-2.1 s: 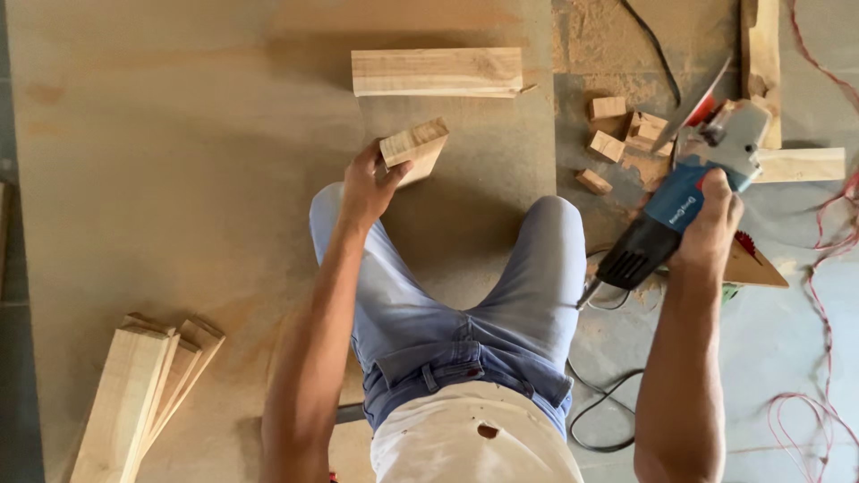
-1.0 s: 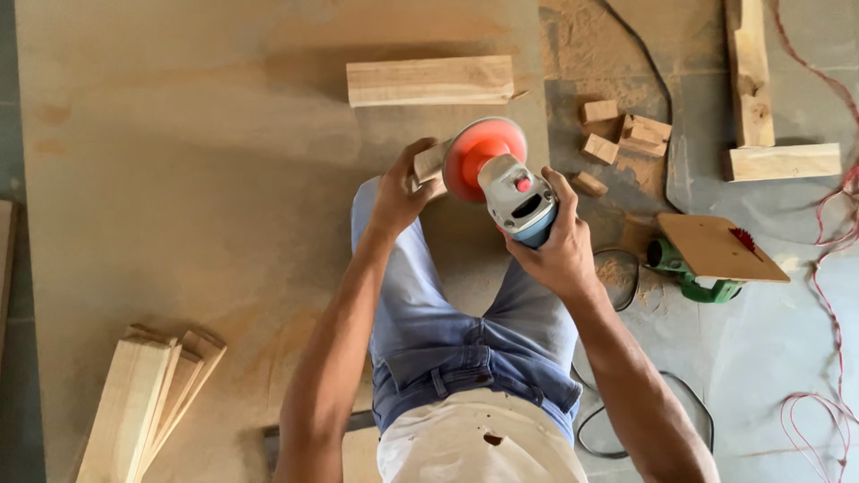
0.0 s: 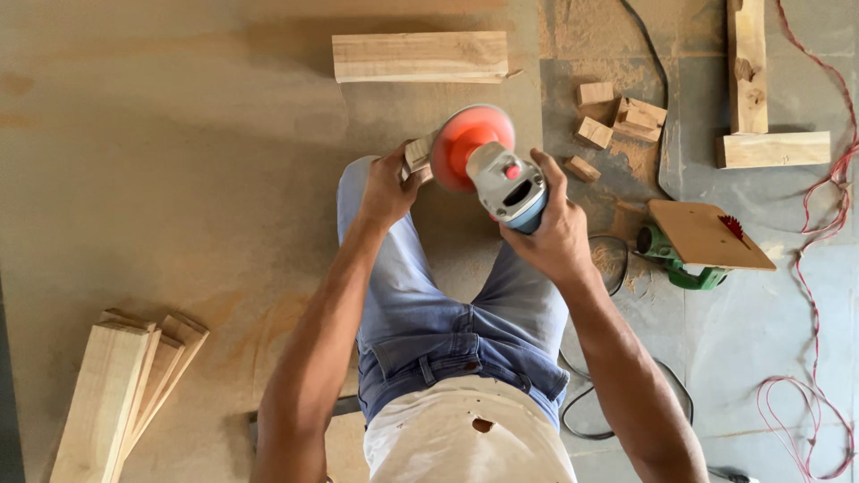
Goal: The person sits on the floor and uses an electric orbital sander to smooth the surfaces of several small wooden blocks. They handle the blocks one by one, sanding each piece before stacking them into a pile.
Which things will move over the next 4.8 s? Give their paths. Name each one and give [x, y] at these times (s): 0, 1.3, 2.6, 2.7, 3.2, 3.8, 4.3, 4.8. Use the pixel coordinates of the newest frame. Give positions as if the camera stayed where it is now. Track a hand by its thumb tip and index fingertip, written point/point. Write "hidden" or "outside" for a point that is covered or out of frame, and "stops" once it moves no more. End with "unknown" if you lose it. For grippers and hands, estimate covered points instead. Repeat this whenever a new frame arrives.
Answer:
electric sander with orange disc: [502, 180] [483, 183] [524, 171] [509, 176] [486, 188] [546, 162] [482, 189] [527, 174]
light wooden plank: [420, 157] [408, 161] [433, 159] [423, 161] [409, 165] [438, 154] [408, 173] [434, 160]
right hand: [500, 220]/[543, 150] [494, 230]/[525, 149] [521, 213]/[573, 138] [511, 217]/[559, 141] [496, 230]/[530, 149] [536, 206]/[598, 135] [495, 234]/[524, 152] [521, 214]/[577, 143]

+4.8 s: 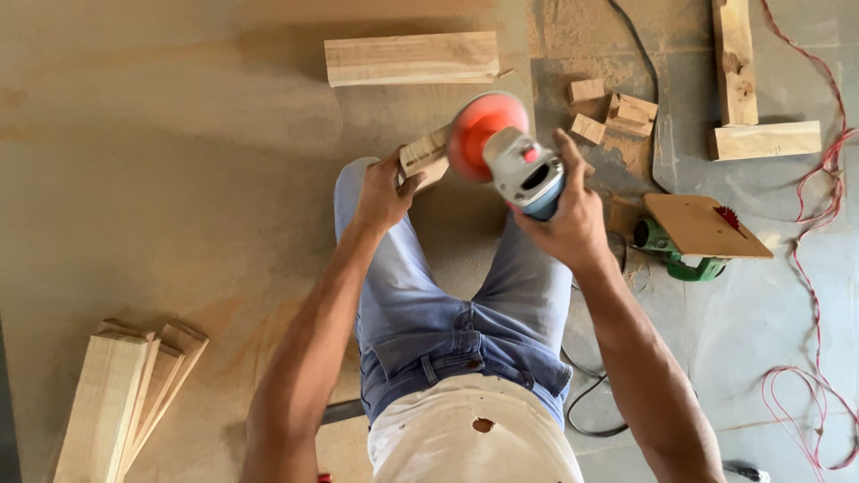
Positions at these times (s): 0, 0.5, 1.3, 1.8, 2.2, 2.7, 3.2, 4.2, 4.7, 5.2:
electric sander with orange disc: [519, 165] [514, 172] [477, 183] [539, 159] [601, 149] [642, 152] [633, 155] [491, 194] [530, 179] [564, 159]
light wooden plank: [427, 157] [424, 159] [403, 167] [432, 155] [435, 148] [454, 156] [474, 139] [421, 171] [443, 158] [456, 152]
left hand: [422, 174]/[419, 153] [423, 175]/[419, 155] [415, 176]/[416, 159] [420, 174]/[417, 157] [434, 159]/[423, 116] [456, 173]/[447, 139] [462, 156]/[462, 127] [449, 176]/[452, 142] stops
right hand: [516, 206]/[567, 131] [516, 213]/[562, 137] [490, 230]/[518, 146] [529, 200]/[587, 127] [570, 186]/[643, 126] [602, 186]/[680, 140] [602, 191]/[676, 134] [499, 237]/[534, 160] [524, 221]/[576, 148] [550, 204]/[612, 131]

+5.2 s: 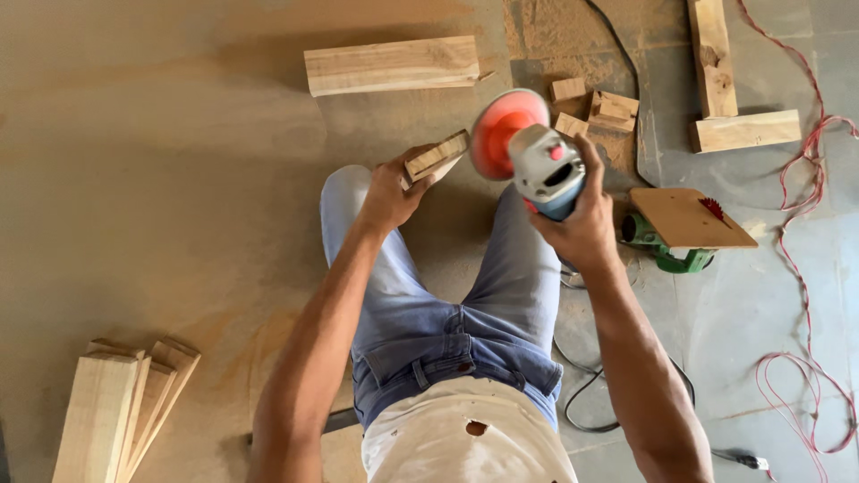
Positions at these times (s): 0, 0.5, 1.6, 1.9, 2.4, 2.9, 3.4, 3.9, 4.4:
electric sander with orange disc: [541, 162] [540, 159] [482, 194] [526, 171] [506, 178] [502, 180] [526, 171] [535, 164] [482, 190]
light wooden plank: [436, 158] [436, 159] [406, 171] [429, 161] [422, 167] [418, 166] [428, 162] [434, 159] [407, 173]
right hand: [530, 207]/[585, 132] [527, 202]/[582, 132] [485, 234]/[524, 157] [516, 211]/[569, 141] [502, 219]/[552, 147] [500, 217]/[550, 144] [518, 214]/[567, 141] [525, 207]/[579, 136] [490, 233]/[527, 152]

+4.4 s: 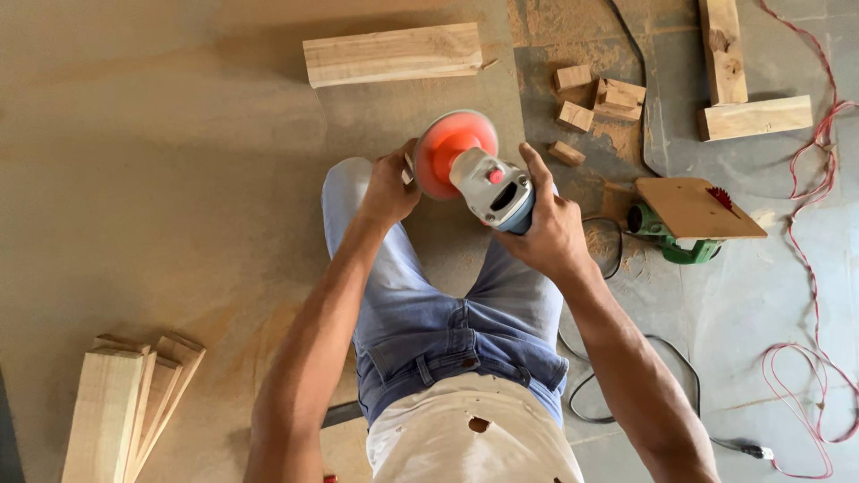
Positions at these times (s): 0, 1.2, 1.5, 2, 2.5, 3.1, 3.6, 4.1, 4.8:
electric sander with orange disc: [487, 184] [515, 169] [588, 140] [610, 143] [575, 143] [481, 179] [516, 158] [485, 175] [496, 165]
light wooden plank: [409, 166] [424, 158] [436, 147] [403, 125] [391, 128] [398, 122] [400, 131] stops
left hand: [421, 172]/[430, 147] [429, 170]/[433, 138] [437, 159]/[426, 127] [413, 148]/[370, 85] [431, 161]/[371, 92] [422, 144]/[380, 101] [430, 154]/[375, 101] [423, 140]/[379, 98] [432, 151]/[375, 103]
right hand: [495, 228]/[533, 145] [513, 209]/[563, 134] [559, 179]/[626, 116] [582, 181]/[645, 124] [547, 188]/[610, 120] [484, 217]/[516, 141] [508, 198]/[554, 126] [489, 213]/[525, 135] [495, 204]/[534, 128]

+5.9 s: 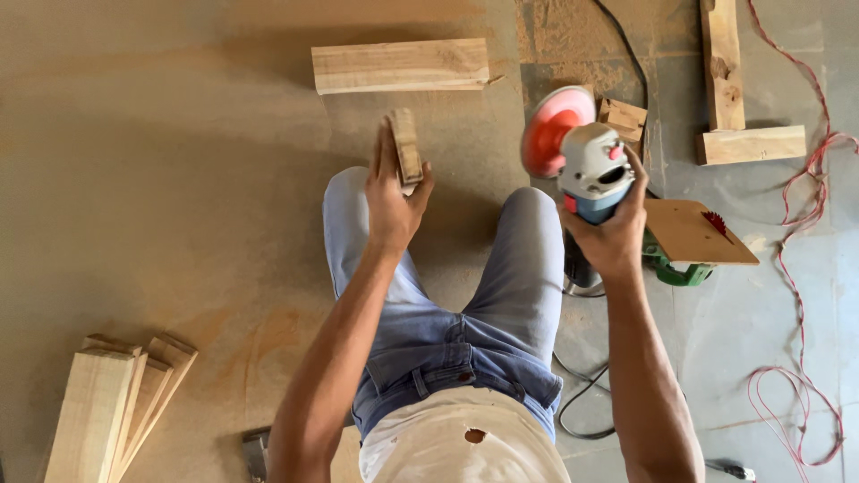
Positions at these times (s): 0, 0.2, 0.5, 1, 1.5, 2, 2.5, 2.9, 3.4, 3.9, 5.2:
electric sander with orange disc: [589, 168] [613, 166] [614, 166] [568, 192] [497, 225] [497, 222] [496, 223] [520, 208] [517, 211] [510, 215] [607, 186]
light wooden plank: [405, 148] [417, 148] [427, 158] [415, 183] [411, 182] [411, 180] [412, 180] [416, 178] [415, 178] [412, 180] [407, 178]
left hand: [428, 165]/[389, 124] [426, 161]/[407, 135] [407, 143]/[414, 151] [404, 122]/[407, 154] [405, 127]/[412, 157] [404, 126]/[407, 156] [404, 125]/[408, 156] [407, 128]/[409, 155] [404, 129]/[407, 157] [402, 128]/[402, 156] [430, 224]/[359, 160]
right hand: [559, 206]/[623, 147] [578, 204]/[644, 150] [579, 206]/[649, 152] [543, 233]/[604, 168] [498, 260]/[532, 190] [498, 254]/[533, 183] [497, 256]/[532, 187] [512, 246]/[559, 179] [511, 247]/[553, 179] [503, 247]/[543, 183] [573, 224]/[636, 172]

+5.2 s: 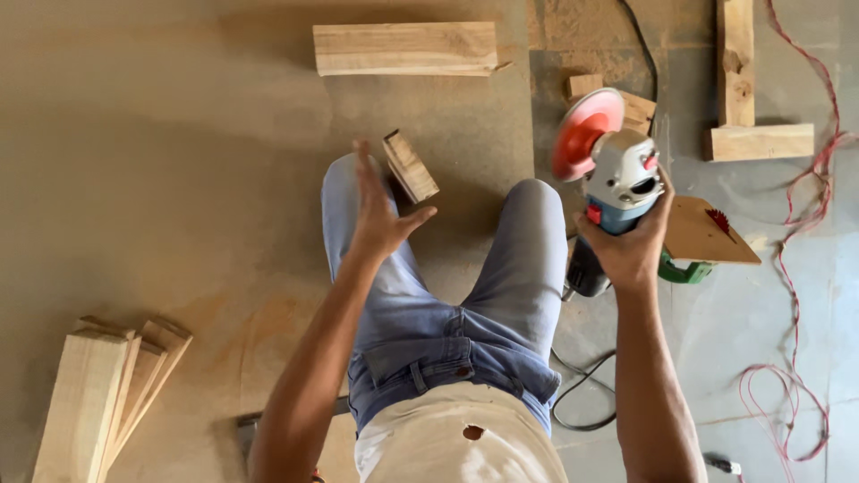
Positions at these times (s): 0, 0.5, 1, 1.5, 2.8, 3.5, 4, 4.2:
electric sander with orange disc: [616, 180] [627, 199] [635, 214] [622, 209] [690, 129] [723, 158] [733, 174] [734, 173]
light wooden plank: [409, 166] [269, 102] [45, 421] [49, 449] hidden [88, 359] stops
light wooden plank: [405, 47] [405, 47] [405, 47] [405, 47] [432, 43] [455, 25] [423, 108] [449, 141]
left hand: [432, 213]/[360, 146] [299, 75]/[215, 37] [124, 379]/[35, 366] [115, 411]/[47, 404] [462, 69]/outside [451, 16]/[447, 3] [332, 54]/[366, 28] [408, 128]/[436, 118]

